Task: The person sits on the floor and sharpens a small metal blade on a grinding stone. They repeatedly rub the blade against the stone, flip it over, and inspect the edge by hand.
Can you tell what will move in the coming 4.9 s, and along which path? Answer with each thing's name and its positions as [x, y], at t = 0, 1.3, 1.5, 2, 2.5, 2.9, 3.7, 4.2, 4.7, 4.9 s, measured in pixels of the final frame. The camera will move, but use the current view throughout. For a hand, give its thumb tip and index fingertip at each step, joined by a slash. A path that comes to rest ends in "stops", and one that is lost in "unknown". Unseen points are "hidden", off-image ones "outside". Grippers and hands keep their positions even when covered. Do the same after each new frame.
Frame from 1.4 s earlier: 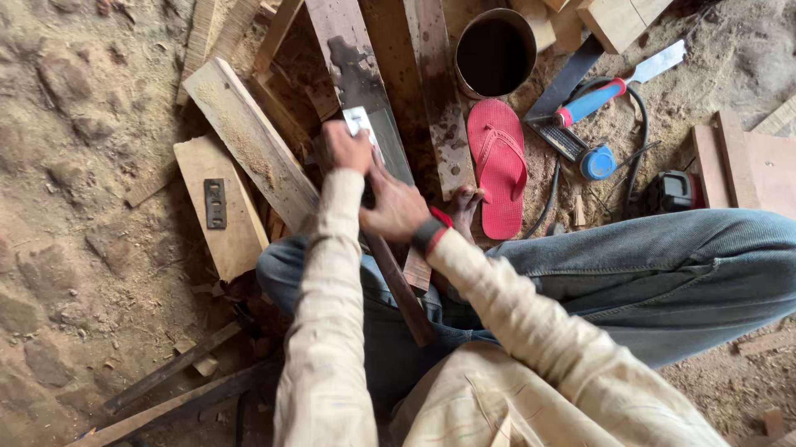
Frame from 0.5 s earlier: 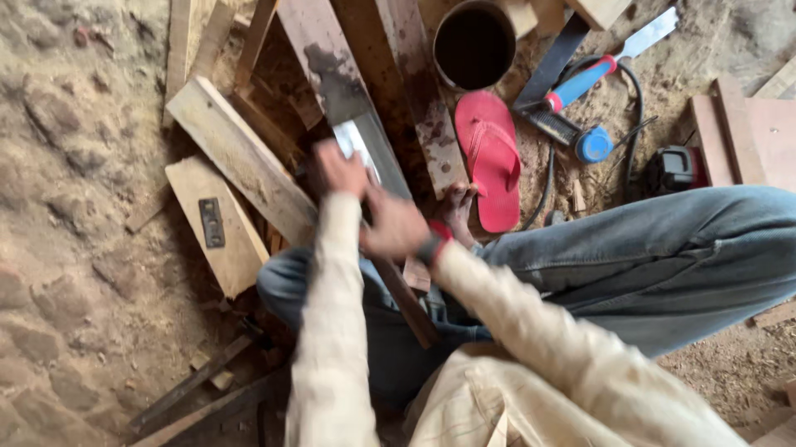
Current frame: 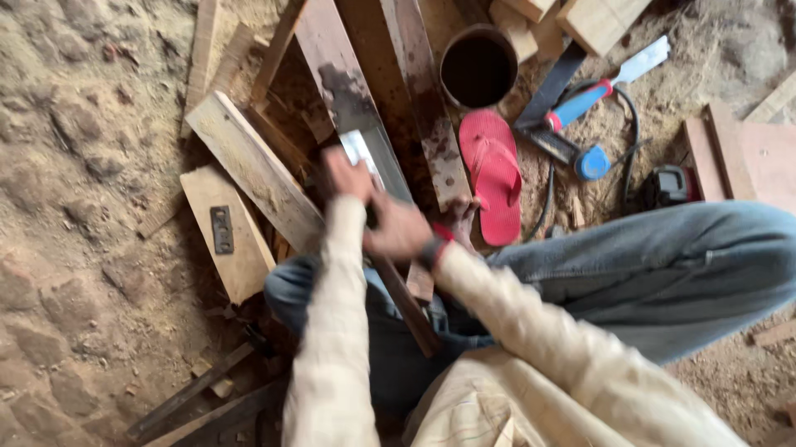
small slotted metal blade: [361, 156] [384, 205] [353, 141] [360, 147] [360, 146] [361, 149] [377, 196] [371, 183] [365, 172] [345, 147]
left hand: [363, 159]/[351, 157] [381, 197]/[369, 190] [356, 143]/[343, 144] [362, 148]/[348, 146] [363, 146]/[347, 149] [365, 153]/[352, 154] [381, 194]/[373, 193] [376, 186]/[365, 186] [370, 175]/[356, 172] [341, 130]/[329, 130]
right hand: [355, 241]/[368, 195] [366, 272]/[378, 209] [355, 232]/[369, 184] [359, 236]/[372, 183] [358, 237]/[372, 191] [358, 238]/[371, 192] [368, 267]/[378, 214] [366, 259]/[376, 211] [360, 251]/[372, 198] [355, 231]/[361, 161]

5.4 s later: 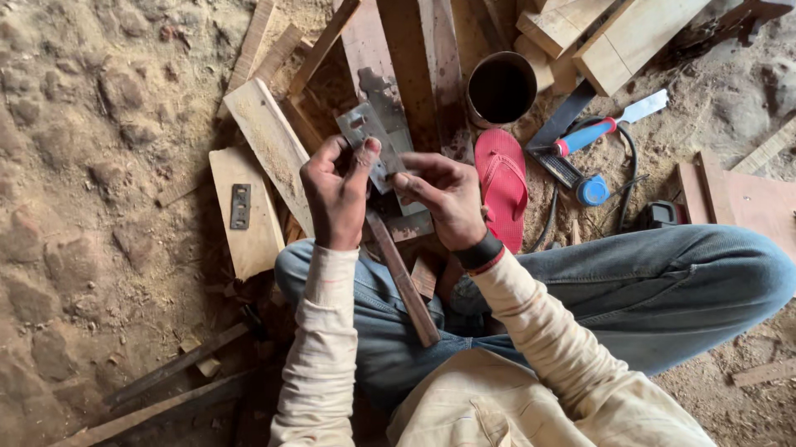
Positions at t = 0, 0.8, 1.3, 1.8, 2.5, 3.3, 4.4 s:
small slotted metal blade: [373, 145] [402, 209] [406, 231] [413, 250] [422, 240] [390, 171] [384, 170]
left hand: [373, 144]/[373, 154] [385, 171]/[413, 205] [390, 194]/[415, 230] [400, 205]/[424, 234] [404, 211]/[440, 218] [389, 171]/[383, 179] [380, 155]/[369, 163]
right hand: [403, 181]/[400, 158] [396, 270]/[455, 205] [455, 268]/[465, 181] [417, 210]/[423, 123] [413, 313]/[440, 170] [400, 229]/[402, 186] [380, 231]/[389, 197]

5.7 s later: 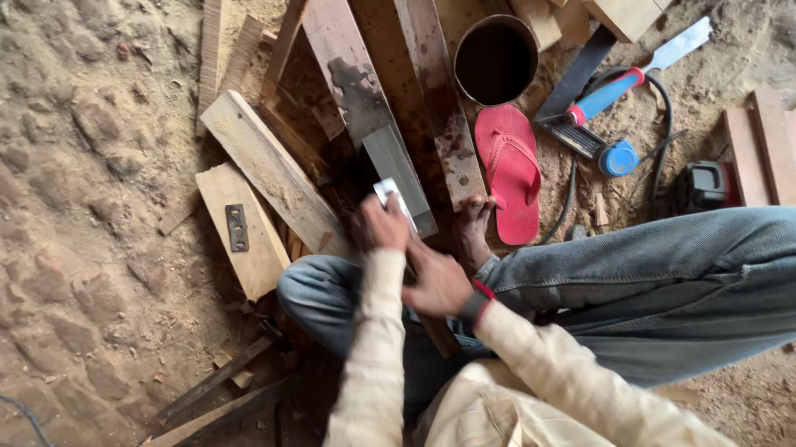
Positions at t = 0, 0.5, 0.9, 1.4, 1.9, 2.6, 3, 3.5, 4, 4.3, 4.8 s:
small slotted metal blade: [396, 205] [385, 196] [399, 218] [396, 205] [388, 193] [373, 156] [366, 152] [366, 156] [373, 166] [374, 165] [363, 151]
left hand: [390, 187]/[380, 191] [383, 183]/[376, 191] [395, 196]/[388, 200] [392, 185]/[382, 187] [387, 181]/[374, 183] [376, 155]/[361, 159] [372, 147]/[359, 155] [373, 157]/[358, 163] [378, 164]/[364, 167] [378, 164]/[368, 170] [370, 148]/[357, 157]
right hand: [382, 274]/[394, 210] [382, 271]/[388, 219] [383, 278]/[392, 217] [388, 271]/[396, 214] [386, 266]/[393, 214] [375, 244]/[383, 197] [372, 243]/[383, 193] [371, 248]/[381, 193] [372, 251]/[381, 206] [375, 254]/[384, 213] [371, 244]/[379, 202]

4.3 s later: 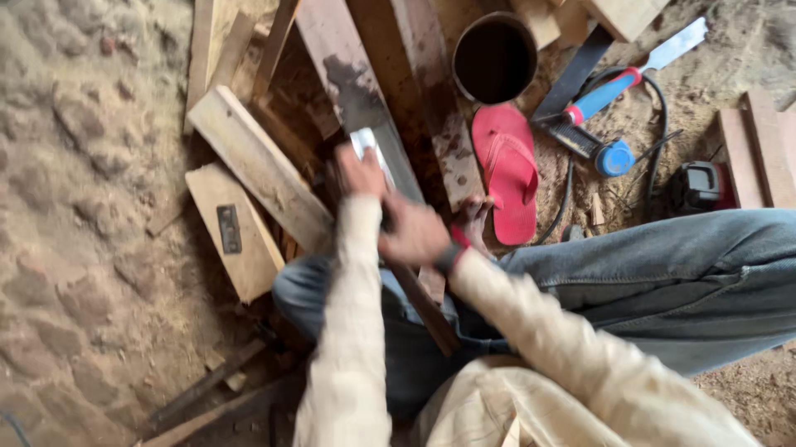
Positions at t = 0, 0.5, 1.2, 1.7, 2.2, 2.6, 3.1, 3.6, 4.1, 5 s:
small slotted metal blade: [371, 154] [359, 139] [397, 205] [397, 205] [401, 200] [318, 125] [324, 260] [362, 190] [373, 174] [357, 150]
grey rectangular sharpening stone: [396, 166] [396, 166] [396, 166] [396, 166] [396, 166] [388, 185] [388, 190] [382, 193] [383, 170] [383, 170]
left hand: [374, 154]/[364, 159] [366, 136]/[353, 146] [392, 185]/[383, 185] [393, 188]/[386, 189] [400, 188]/[391, 195] [317, 110]/[325, 125] [306, 235]/[337, 265] [356, 170]/[353, 188] [372, 154]/[365, 169] [365, 153]/[357, 156]
right hand: [371, 245]/[380, 204] [367, 235]/[376, 192] [382, 272]/[393, 208] [382, 274]/[393, 210] [385, 264]/[397, 204] [370, 193]/[387, 127] [393, 192]/[411, 142] [417, 207]/[417, 183] [383, 245]/[377, 205] [373, 233]/[376, 179]

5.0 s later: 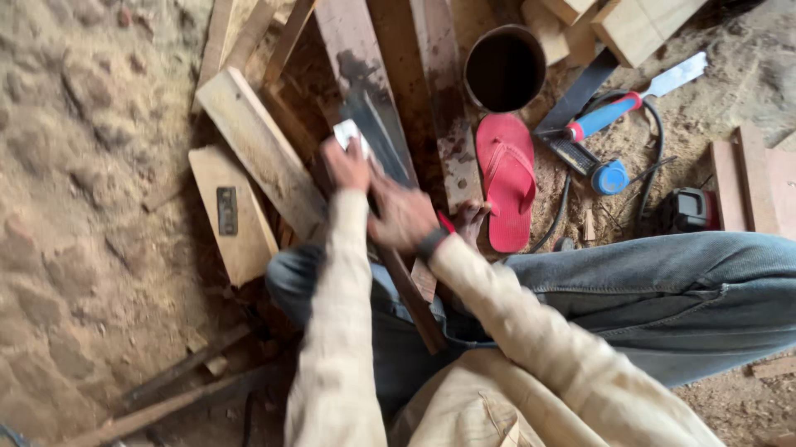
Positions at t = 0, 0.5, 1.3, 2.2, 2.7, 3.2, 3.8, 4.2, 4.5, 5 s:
small slotted metal blade: [356, 145] [339, 173] [366, 190] [377, 175] [374, 153] [370, 133] [383, 177] [376, 157] [375, 149] [372, 141]
grey rectangular sharpening stone: [378, 140] [363, 133] [382, 156] [397, 157] stops
left hand: [362, 150]/[354, 153] [333, 158]/[338, 175] [362, 175]/[358, 187] [379, 158]/[370, 170] [376, 147]/[372, 155] [375, 141]/[366, 151] [384, 171]/[375, 170] [381, 159]/[371, 161] [376, 150]/[368, 156] [377, 142]/[369, 152]
right hand: [367, 225]/[373, 174] [368, 152]/[375, 119] [381, 178]/[380, 114] [391, 252]/[385, 212] [382, 239]/[381, 193] [360, 225]/[379, 168] [369, 252]/[379, 189] [368, 245]/[381, 181] [370, 238]/[380, 190] [362, 236]/[384, 192]

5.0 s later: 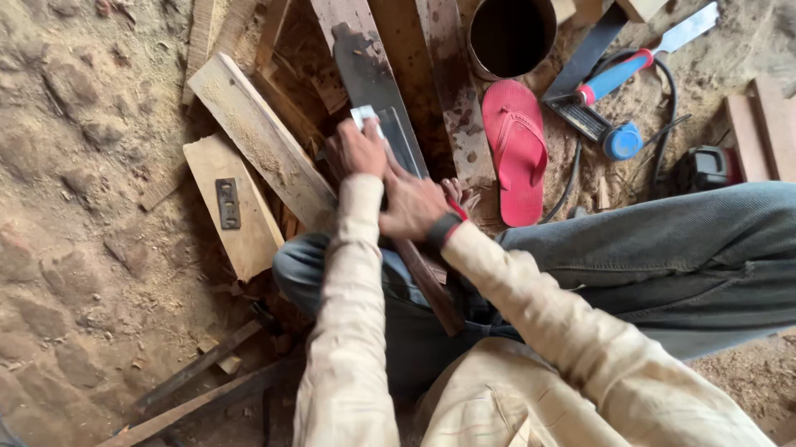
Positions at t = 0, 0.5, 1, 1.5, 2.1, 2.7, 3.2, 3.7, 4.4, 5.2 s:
small slotted metal blade: [372, 130] [367, 123] [368, 121] [369, 127] [398, 188] [379, 144] [378, 129] [369, 108] [403, 182] [381, 126]
left hand: [377, 131]/[369, 141] [372, 121]/[364, 132] [374, 121]/[363, 131] [375, 122]/[363, 126] [396, 167]/[388, 178] [379, 140]/[369, 147] [379, 125]/[368, 136] [377, 112]/[367, 121] [402, 159]/[399, 159] [385, 116]/[373, 124]
right hand: [365, 230]/[386, 183] [365, 224]/[380, 169] [365, 223]/[381, 167] [369, 223]/[380, 158] [374, 244]/[387, 175] [366, 238]/[373, 170] [376, 237]/[386, 183] [375, 220]/[388, 167] [389, 250]/[398, 184] [377, 229]/[389, 166]

